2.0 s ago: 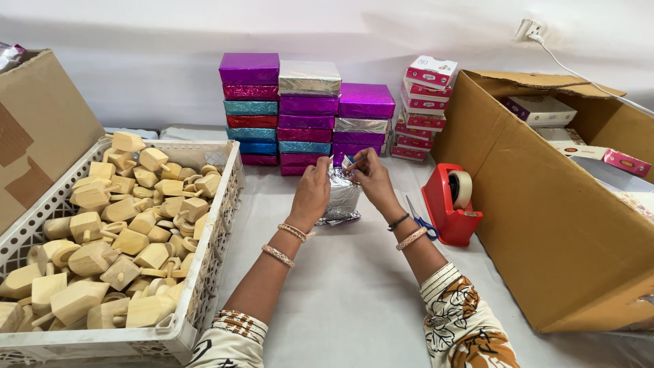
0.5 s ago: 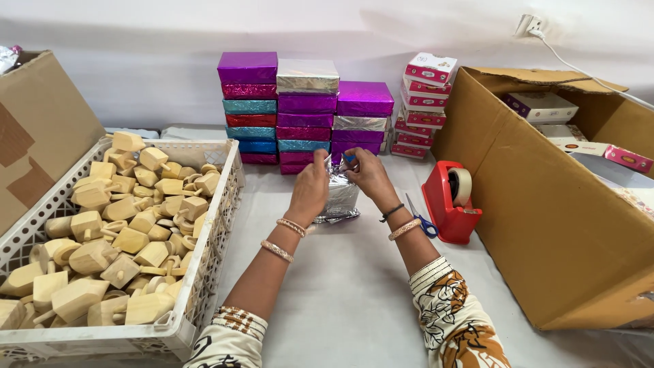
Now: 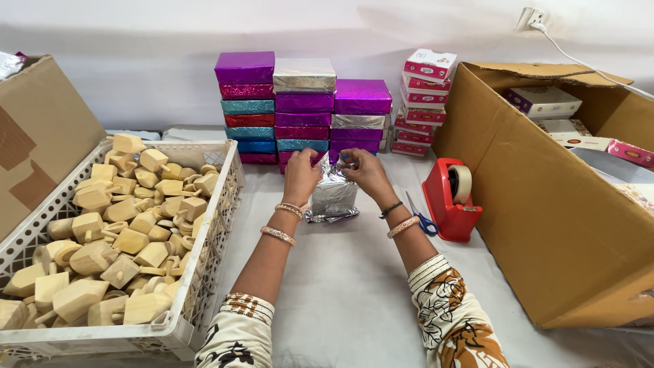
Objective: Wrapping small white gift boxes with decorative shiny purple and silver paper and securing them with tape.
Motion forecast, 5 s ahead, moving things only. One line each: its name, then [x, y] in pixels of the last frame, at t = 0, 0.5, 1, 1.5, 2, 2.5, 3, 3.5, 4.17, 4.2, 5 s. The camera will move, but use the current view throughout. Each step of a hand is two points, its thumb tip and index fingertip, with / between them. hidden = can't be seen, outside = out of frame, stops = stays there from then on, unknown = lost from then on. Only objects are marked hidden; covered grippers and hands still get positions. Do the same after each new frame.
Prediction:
left hand: [318, 165]/[315, 156] [323, 164]/[320, 161] [323, 163]/[326, 161] [328, 166]/[323, 160] [328, 175]/[328, 172] [328, 178]/[327, 177] [329, 178]/[328, 176] [328, 187]/[325, 185] [335, 190]/[345, 171] stops
right hand: [344, 171]/[342, 152] [341, 168]/[341, 156] [341, 165]/[342, 162] [337, 167]/[342, 158] [343, 176]/[342, 173] [342, 182]/[338, 175] [339, 179]/[339, 174] [348, 186]/[340, 179] [349, 184]/[352, 171] [349, 184]/[353, 171] [357, 189]/[355, 178]

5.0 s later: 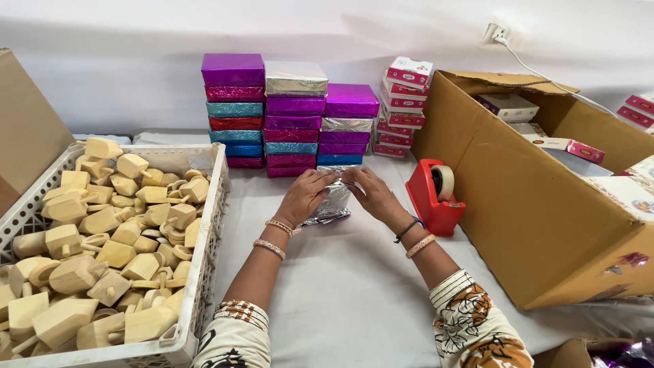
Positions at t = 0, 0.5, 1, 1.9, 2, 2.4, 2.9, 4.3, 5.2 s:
small piece of clear tape: hidden hidden hidden hidden hidden [459, 200] [460, 207] [343, 166] [338, 169]
right hand: [348, 187]/[346, 176] [348, 182]/[349, 172] [401, 171]/[401, 166] [458, 194]/[465, 199] [459, 194]/[464, 200] [461, 196]/[460, 198] [465, 205]/[465, 205] [343, 165]/[347, 165] [341, 172]/[339, 167]

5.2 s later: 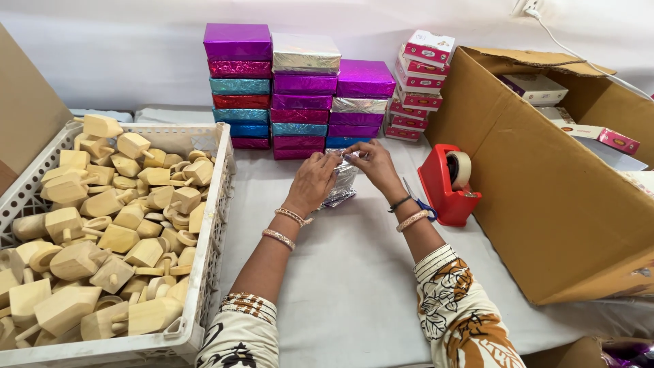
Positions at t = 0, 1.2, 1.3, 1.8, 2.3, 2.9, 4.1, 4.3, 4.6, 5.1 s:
small piece of clear tape: hidden hidden hidden hidden [470, 190] [474, 196] [415, 208] [375, 176] [335, 155] [332, 157]
left hand: [335, 174]/[339, 160] [325, 172]/[327, 163] stops
right hand: [349, 158]/[348, 153] [378, 154]/[376, 146] [402, 155]/[401, 149] [471, 185]/[477, 189] [474, 186]/[472, 187] [481, 193]/[483, 194] [417, 208]/[417, 207] [372, 177]/[375, 176] [335, 155]/[337, 152] [333, 156]/[336, 154]

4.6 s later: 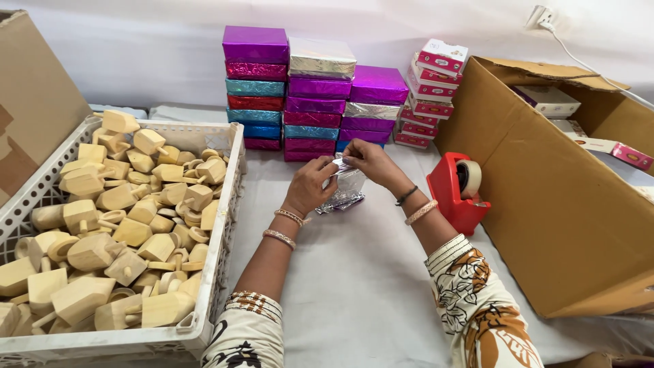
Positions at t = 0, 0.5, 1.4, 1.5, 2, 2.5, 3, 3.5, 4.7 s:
silver foil-wrapped gift box: [345, 186] [345, 186] [346, 187] [347, 185] [347, 181] [318, 145] [341, 166] [339, 182] [344, 187]
left hand: [334, 177]/[336, 169] [335, 177]/[335, 168] [336, 178]/[343, 163] [337, 178]/[343, 165] [340, 168]/[332, 163] [290, 153]/[284, 154] [317, 165]/[306, 152] [329, 162]/[325, 150] [342, 157]/[333, 143]
right hand: [345, 159]/[347, 156] [342, 160]/[345, 159] [345, 163]/[348, 156] [346, 162]/[348, 155] [363, 145]/[367, 146] [325, 197]/[327, 197] [361, 162]/[357, 148] [358, 176]/[350, 156] [352, 160]/[356, 152]

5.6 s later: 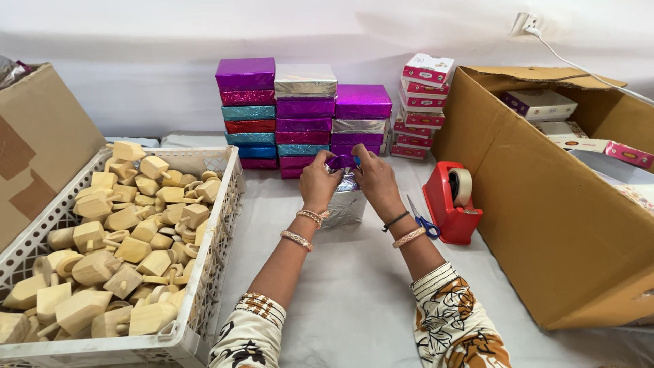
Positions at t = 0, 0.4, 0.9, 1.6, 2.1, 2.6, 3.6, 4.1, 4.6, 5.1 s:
left hand: [342, 169]/[332, 157] [341, 169]/[332, 158] [340, 171]/[332, 158] [322, 168]/[321, 148] [328, 153]/[315, 140] [325, 178]/[322, 174] [328, 185]/[337, 182] [329, 190]/[337, 181] [335, 162]/[341, 156] [337, 162]/[335, 151]
right hand: [354, 170]/[356, 151] [347, 173]/[347, 156] [344, 174]/[342, 159] [343, 180]/[343, 165] [343, 182]/[330, 172] [340, 180]/[332, 171] [346, 175]/[340, 167] [348, 174]/[336, 172] stops

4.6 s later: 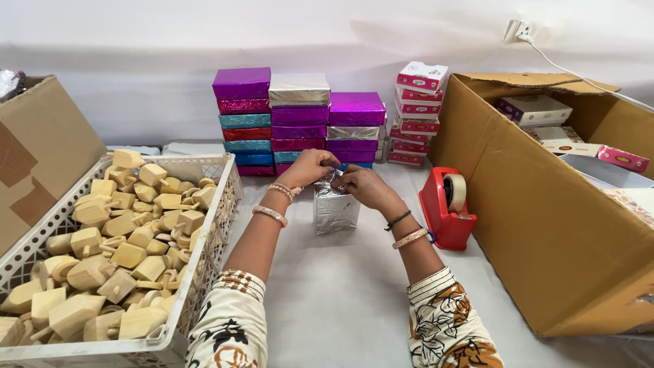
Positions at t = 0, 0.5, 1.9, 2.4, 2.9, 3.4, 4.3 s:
left hand: [332, 171]/[338, 165] [334, 171]/[332, 160] [331, 183]/[323, 174] [332, 181]/[327, 175] [333, 178]/[331, 172] stops
right hand: [344, 187]/[333, 183] [343, 188]/[332, 184] [343, 178]/[345, 165] [343, 177]/[342, 173] stops

